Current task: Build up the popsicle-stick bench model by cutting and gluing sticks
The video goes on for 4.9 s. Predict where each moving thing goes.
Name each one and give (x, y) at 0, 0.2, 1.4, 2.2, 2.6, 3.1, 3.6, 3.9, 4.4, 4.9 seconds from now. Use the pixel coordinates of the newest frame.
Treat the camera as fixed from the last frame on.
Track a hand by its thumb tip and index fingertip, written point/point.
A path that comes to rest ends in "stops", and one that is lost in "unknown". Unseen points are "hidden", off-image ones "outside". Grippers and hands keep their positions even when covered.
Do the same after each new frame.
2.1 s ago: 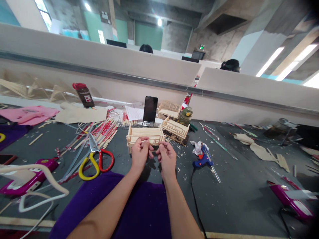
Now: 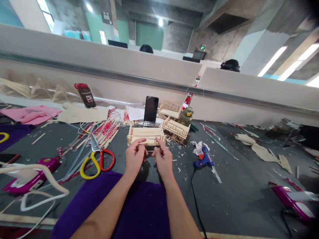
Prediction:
left hand: (144, 146)/(147, 140) (149, 144)/(149, 137) (151, 140)/(151, 139) stops

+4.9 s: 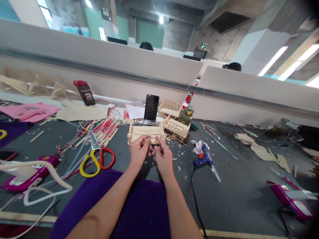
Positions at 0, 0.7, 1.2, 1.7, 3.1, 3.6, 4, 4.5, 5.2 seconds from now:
short thin wooden stick: (153, 138) (154, 139) (154, 143) (154, 143) (156, 148) (152, 152) (154, 148) (157, 149) (159, 157)
left hand: (152, 138)/(151, 138) (151, 138)/(151, 138) (148, 139)/(148, 141) (150, 141)/(150, 144) (154, 147)/(155, 150) (154, 153)/(153, 155) (154, 150)/(152, 149) (156, 149)/(156, 155) (158, 157)/(157, 160)
right hand: (156, 147)/(155, 137) (167, 144)/(166, 144) (166, 144)/(166, 144) (160, 143)/(159, 145) (160, 145)/(160, 150) (153, 154)/(154, 154) (157, 148)/(157, 149) (162, 143)/(162, 149) (178, 144)/(177, 147)

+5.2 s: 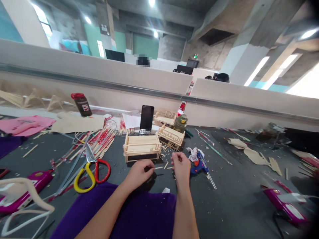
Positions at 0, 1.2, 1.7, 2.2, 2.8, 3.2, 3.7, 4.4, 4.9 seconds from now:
short thin wooden stick: hidden hidden (160, 157) (150, 152) (149, 155) (151, 152) (153, 151) stops
left hand: (154, 168)/(154, 170) (154, 166)/(154, 169) (154, 162)/(154, 163) (148, 155)/(149, 154) (148, 158)/(146, 157) (147, 153)/(147, 152) (150, 148)/(149, 148) stops
right hand: (174, 154)/(172, 157) (167, 153)/(166, 155) (165, 158)/(164, 160) (150, 156)/(148, 154) (152, 154)/(152, 157) (159, 149)/(157, 152) stops

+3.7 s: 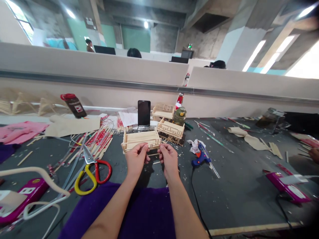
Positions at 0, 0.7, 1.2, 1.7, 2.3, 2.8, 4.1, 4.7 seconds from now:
right hand: (160, 145)/(160, 147) (160, 145)/(159, 147) (159, 146)/(159, 148) (159, 146)/(158, 148) (159, 147)/(155, 145) (153, 151)/(150, 143) (154, 151)/(150, 143) (159, 148)/(156, 142)

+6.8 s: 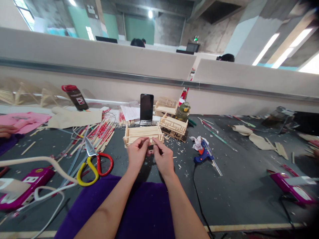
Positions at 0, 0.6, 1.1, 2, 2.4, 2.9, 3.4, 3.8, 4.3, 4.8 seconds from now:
left hand: (151, 140)/(150, 139) (151, 140)/(150, 140) (151, 140)/(150, 140) (150, 140)/(149, 139) (147, 146)/(147, 148) (105, 145)/(114, 153) (118, 143)/(127, 145) (105, 143)/(112, 142) (130, 141)/(134, 140) (151, 140)/(151, 138)

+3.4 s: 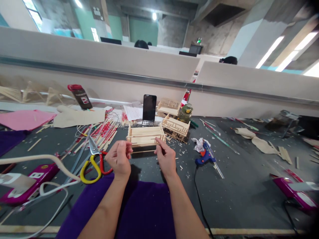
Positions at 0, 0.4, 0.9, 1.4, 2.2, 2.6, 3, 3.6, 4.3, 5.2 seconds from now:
left hand: (122, 142)/(130, 144) (109, 142)/(116, 140) (134, 140)/(137, 140) (153, 140)/(153, 138) (154, 139)/(153, 140) stops
right hand: (158, 146)/(155, 138) (158, 146)/(156, 138) (158, 146)/(155, 138) (158, 146)/(155, 138) (158, 146)/(155, 139) (177, 143)/(175, 140) (174, 143)/(172, 141) (173, 143)/(172, 141) (172, 143)/(171, 141) (160, 145)/(157, 138)

